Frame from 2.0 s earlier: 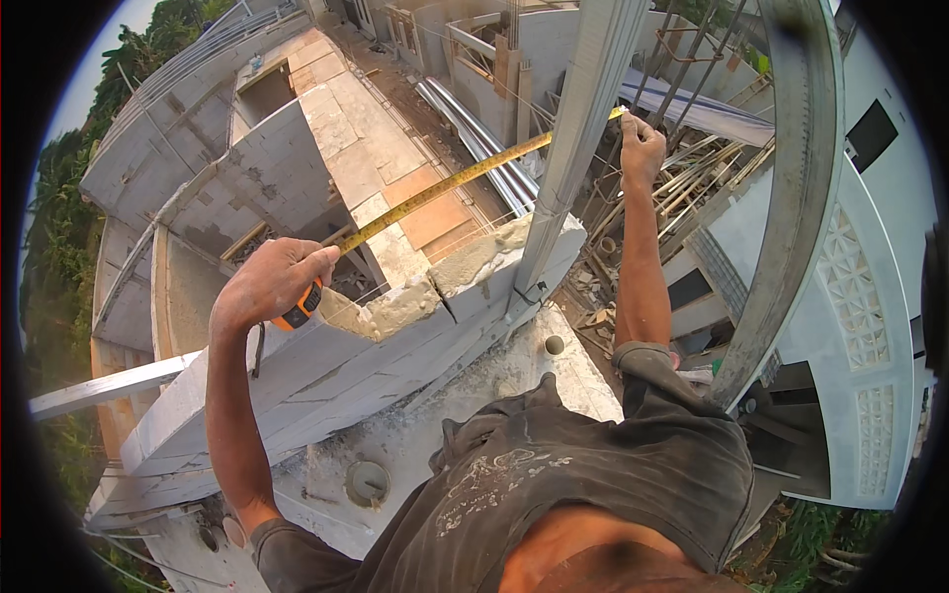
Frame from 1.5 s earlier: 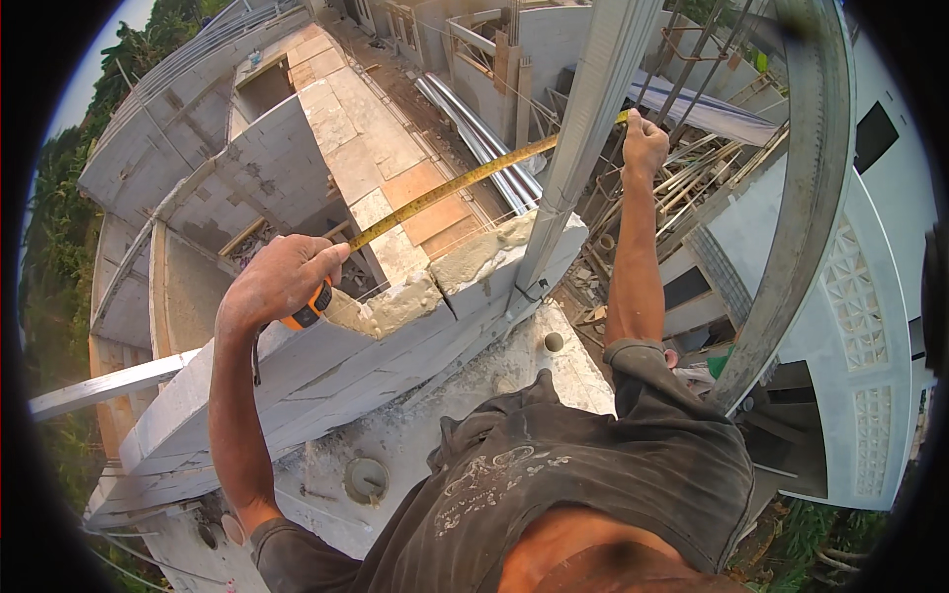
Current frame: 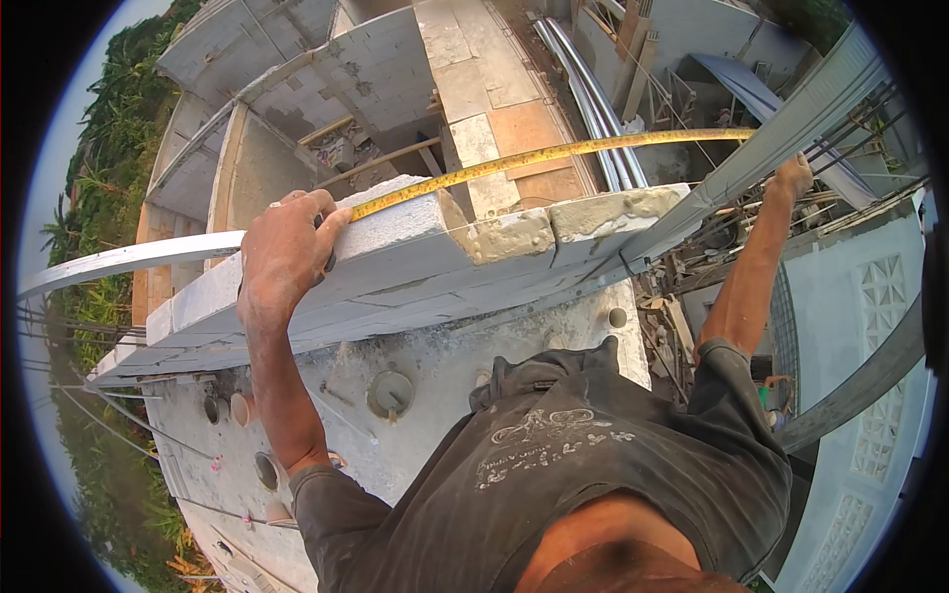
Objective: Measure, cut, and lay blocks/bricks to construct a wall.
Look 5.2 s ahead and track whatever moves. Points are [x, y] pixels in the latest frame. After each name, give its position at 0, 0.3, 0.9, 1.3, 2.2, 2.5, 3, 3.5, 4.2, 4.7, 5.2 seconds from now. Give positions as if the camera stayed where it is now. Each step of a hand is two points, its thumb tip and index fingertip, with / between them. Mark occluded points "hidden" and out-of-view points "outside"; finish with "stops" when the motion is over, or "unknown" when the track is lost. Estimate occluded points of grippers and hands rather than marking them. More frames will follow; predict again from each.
orange and black tape measure: [320, 249] [318, 244] [299, 256] [293, 259] [295, 257] [297, 256] [288, 259] [296, 262] [297, 261] [294, 257] [305, 259]
left hand: [341, 210]/[325, 222] [342, 205]/[324, 215] [310, 220]/[300, 228] [302, 221]/[293, 228] [300, 223]/[294, 231] [305, 221]/[298, 228] [310, 220]/[303, 230] [316, 221]/[311, 227] [312, 223]/[305, 224] [314, 220]/[306, 230] [304, 220]/[297, 226]

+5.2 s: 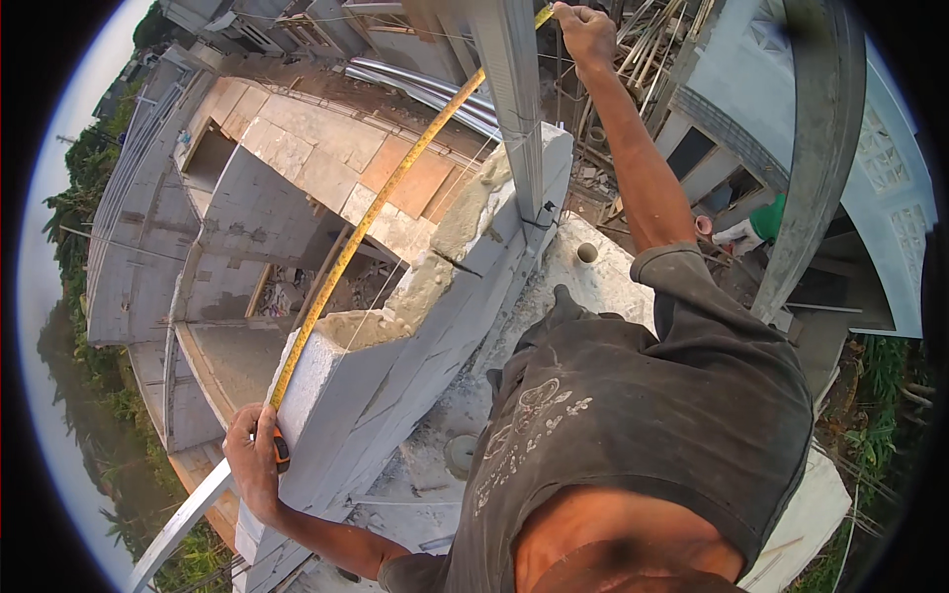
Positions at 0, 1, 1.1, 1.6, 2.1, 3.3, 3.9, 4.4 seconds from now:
orange and black tape measure: [277, 449] [279, 449] [279, 446] [285, 436] [285, 434] [588, 531] [674, 506] outside
left hand: [267, 411]/[267, 417] [268, 411]/[268, 413] [268, 410]/[269, 413] [270, 403]/[274, 409] [270, 399]/[275, 404] [573, 548]/[571, 539] [662, 527]/[662, 517] outside
right hand: [562, 5]/[563, 17] [562, 8]/[564, 20] [561, 8]/[563, 22] [577, 4]/[573, 10] [580, 4]/[577, 9] [504, 362]/[490, 355] [533, 386]/[520, 386] [555, 438]/[541, 435]

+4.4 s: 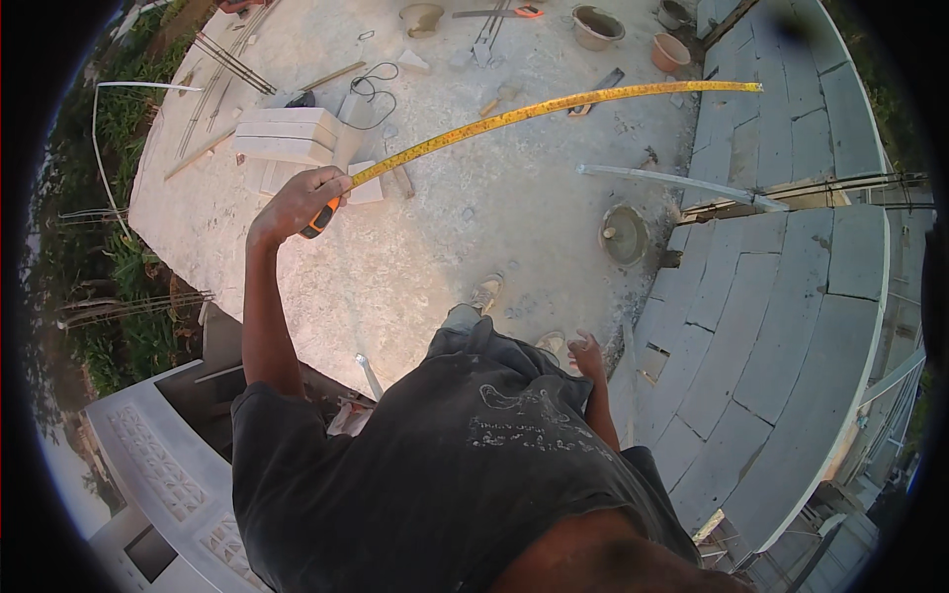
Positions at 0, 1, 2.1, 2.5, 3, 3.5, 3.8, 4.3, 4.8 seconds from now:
orange and black tape measure: [320, 216] [395, 303] [442, 327] [382, 276] [407, 242] [419, 237] [407, 243] [401, 238] [413, 237]
left hand: [351, 177]/[341, 201] [406, 273]/[408, 288] [416, 309]/[444, 316] [356, 258]/[378, 260] [393, 212]/[389, 243] [398, 222]/[415, 239] [389, 214]/[407, 239] [384, 210]/[403, 234] [392, 223]/[414, 239]
right hand: [568, 342]/[577, 330] [564, 268]/[572, 257] [494, 188]/[490, 172] [375, 158]/[374, 142] [331, 148]/[338, 127] [344, 155]/[355, 129] [339, 151]/[351, 125] [342, 152]/[347, 130] [334, 154]/[334, 130]

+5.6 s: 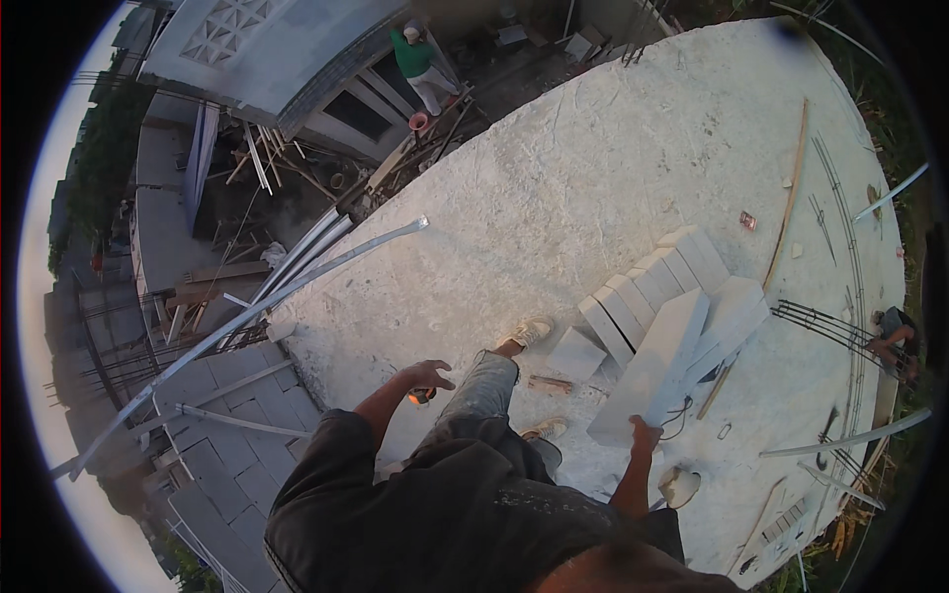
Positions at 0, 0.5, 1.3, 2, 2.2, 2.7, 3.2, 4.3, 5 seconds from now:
orange and black tape measure: [421, 393] [404, 405] [359, 366] [375, 382] [354, 410] [387, 427] [508, 402] [515, 431] [554, 385]
long white concrete block: [652, 366] [550, 447] [463, 506] [518, 463] [518, 459] [515, 449] [521, 432] [530, 449] [530, 449]
left hand: [452, 390]/[446, 371] [437, 412]/[440, 402] [389, 380]/[395, 361] [397, 403]/[401, 374] [379, 423]/[382, 395] [410, 425]/[416, 400] [517, 411]/[535, 399] [506, 449]/[530, 446] [556, 396]/[557, 388]
right hand: [634, 418]/[651, 425] [532, 494]/[558, 496] [443, 517]/[460, 526] [487, 493]/[504, 496] [489, 499]/[507, 499] [487, 495]/[508, 490] [504, 486]/[519, 484] [513, 450]/[514, 444] [501, 477]/[504, 480]

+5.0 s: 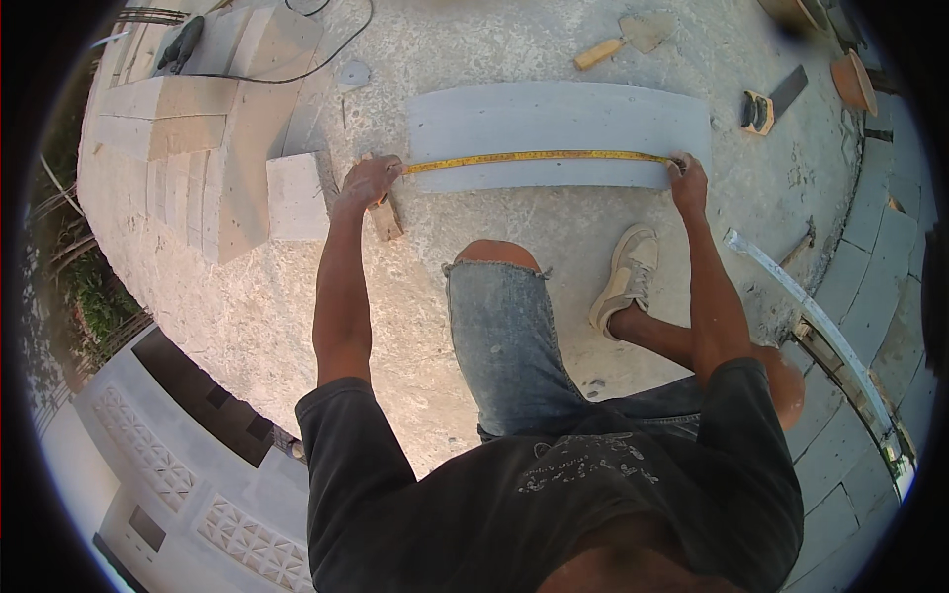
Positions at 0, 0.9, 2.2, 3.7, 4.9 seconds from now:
orange and black tape measure: [377, 190] [387, 186] [382, 181] [384, 183] [283, 226]
left hand: [405, 164]/[399, 169] [410, 162]/[408, 160] [400, 155]/[402, 153] [399, 161]/[398, 164] [265, 224]/[276, 221]
right hand: [670, 162]/[675, 153] [688, 169]/[690, 161] [689, 155]/[692, 147] [682, 151]/[685, 143] [830, 122]/[827, 100]

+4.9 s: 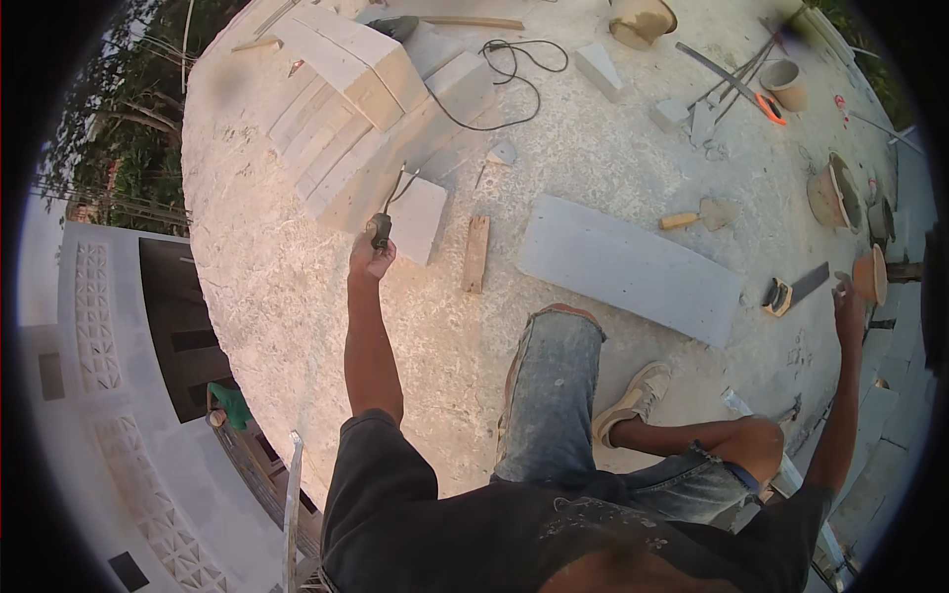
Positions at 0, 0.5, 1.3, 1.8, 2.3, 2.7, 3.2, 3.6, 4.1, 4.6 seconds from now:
orange and black tape measure: [380, 230] [350, 139] stops
long white concrete block: [630, 268] [630, 268] [630, 268] [630, 268] [630, 268] [630, 268] [630, 268] [630, 268] [630, 268] [607, 264]
short wooden plank: [476, 254] [476, 254] [476, 254] [476, 254] [450, 332] [420, 387] stops
small white block offcut: [418, 216] [418, 216] [418, 216] [418, 216] [418, 216] [418, 216] [399, 220] [427, 257] [433, 273] [464, 278]
left hand: [360, 220]/[369, 224] [369, 164]/[350, 166] [463, 242]/[436, 224] [480, 296]/[444, 278] [470, 360]/[446, 353] [424, 268]/[389, 268] [391, 210]/[355, 197] [435, 277]/[393, 296] [384, 274]/[369, 282] [429, 302]/[396, 323]
right hand: [823, 291]/[825, 273] [747, 454]/[756, 442] [699, 283]/[709, 261] [630, 234]/[641, 216] [628, 238]/[639, 227] [627, 237]/[639, 227] [627, 241]/[635, 231] [629, 243]/[637, 233] [625, 242]/[635, 231] [623, 235]/[636, 226]

